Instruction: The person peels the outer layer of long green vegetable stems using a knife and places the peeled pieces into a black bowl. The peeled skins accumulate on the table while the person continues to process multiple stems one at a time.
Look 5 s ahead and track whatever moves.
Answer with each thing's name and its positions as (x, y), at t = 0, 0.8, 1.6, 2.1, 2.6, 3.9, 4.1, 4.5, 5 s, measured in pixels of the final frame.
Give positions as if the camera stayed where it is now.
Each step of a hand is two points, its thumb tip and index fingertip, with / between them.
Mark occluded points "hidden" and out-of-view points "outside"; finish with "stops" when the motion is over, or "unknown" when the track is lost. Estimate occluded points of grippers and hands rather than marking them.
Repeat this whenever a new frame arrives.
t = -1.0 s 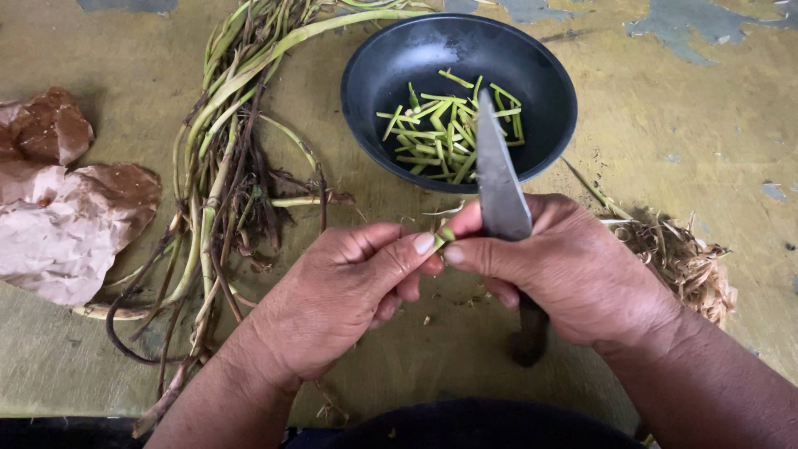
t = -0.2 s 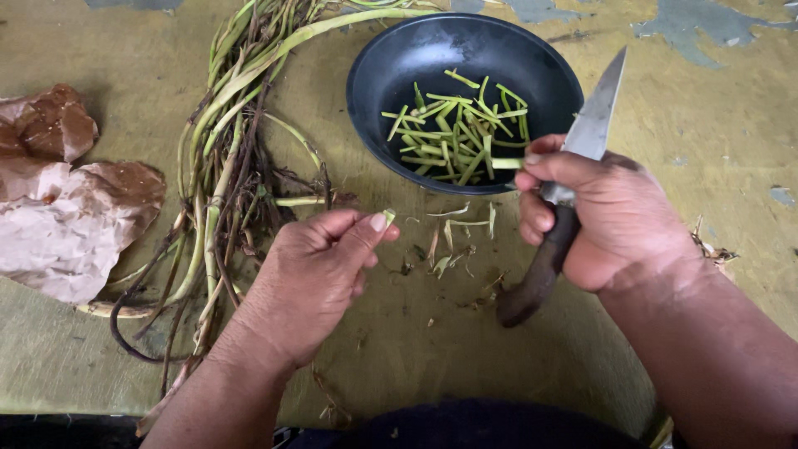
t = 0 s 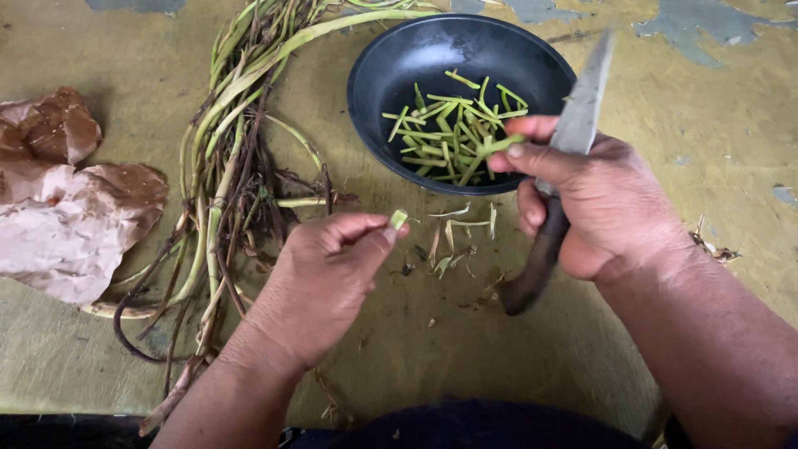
kitchen knife with dark handle: (561, 172) (502, 234) (507, 233) (509, 231) (501, 231) (498, 230) (502, 231) (502, 231) (492, 235)
tapered green stem: (397, 221) (418, 266) (435, 216) (413, 254) (442, 268) (449, 283) (451, 281) (448, 278) (447, 288)
left hand: (392, 236)/(405, 239) (434, 284)/(426, 266) (439, 237)/(439, 219) (388, 212)/(402, 211) (416, 232)/(430, 228) (431, 237)/(444, 242) (423, 232)/(442, 234) (418, 227)/(434, 231) (432, 237)/(441, 239)
right hand: (521, 156)/(520, 136) (455, 253)/(451, 253) (475, 220)/(466, 232) (464, 237)/(457, 240) (451, 244)/(443, 243) (454, 246)/(449, 244) (463, 241)/(450, 242) (460, 245)/(451, 249) (454, 261)/(451, 273)

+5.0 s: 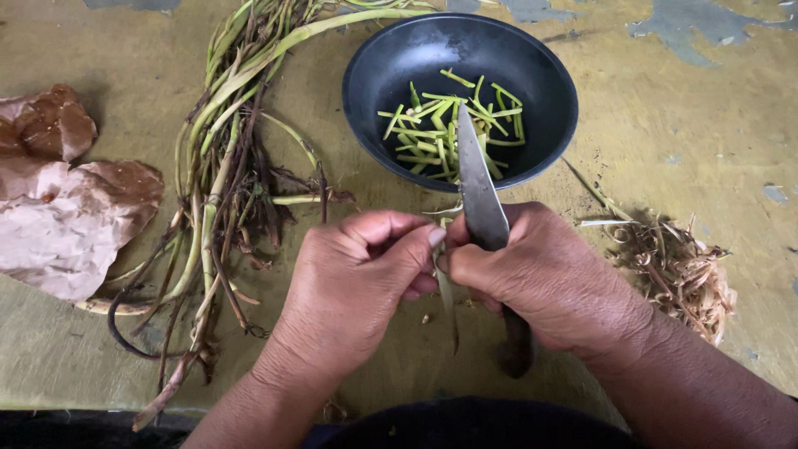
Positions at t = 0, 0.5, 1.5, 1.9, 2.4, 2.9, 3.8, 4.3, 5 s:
tapered green stem: (445, 287) (451, 292) (440, 283) (440, 279) (439, 274) (442, 285) (452, 286) (462, 295) (450, 281)
left hand: (431, 235)/(439, 238) (421, 235)/(435, 240) (423, 231)/(432, 236) (411, 223)/(420, 229) (428, 227)/(433, 235) (418, 230)/(426, 237) (415, 233)/(428, 240) (410, 230)/(431, 232) (405, 219)/(430, 215)
right hand: (452, 259)/(449, 272) (458, 256)/(441, 248) (452, 267)/(450, 281) (455, 254)/(444, 258) (447, 275)/(442, 278) (460, 271)/(452, 278) (436, 265)/(441, 265) (455, 236)/(438, 244) (453, 237)/(432, 240)

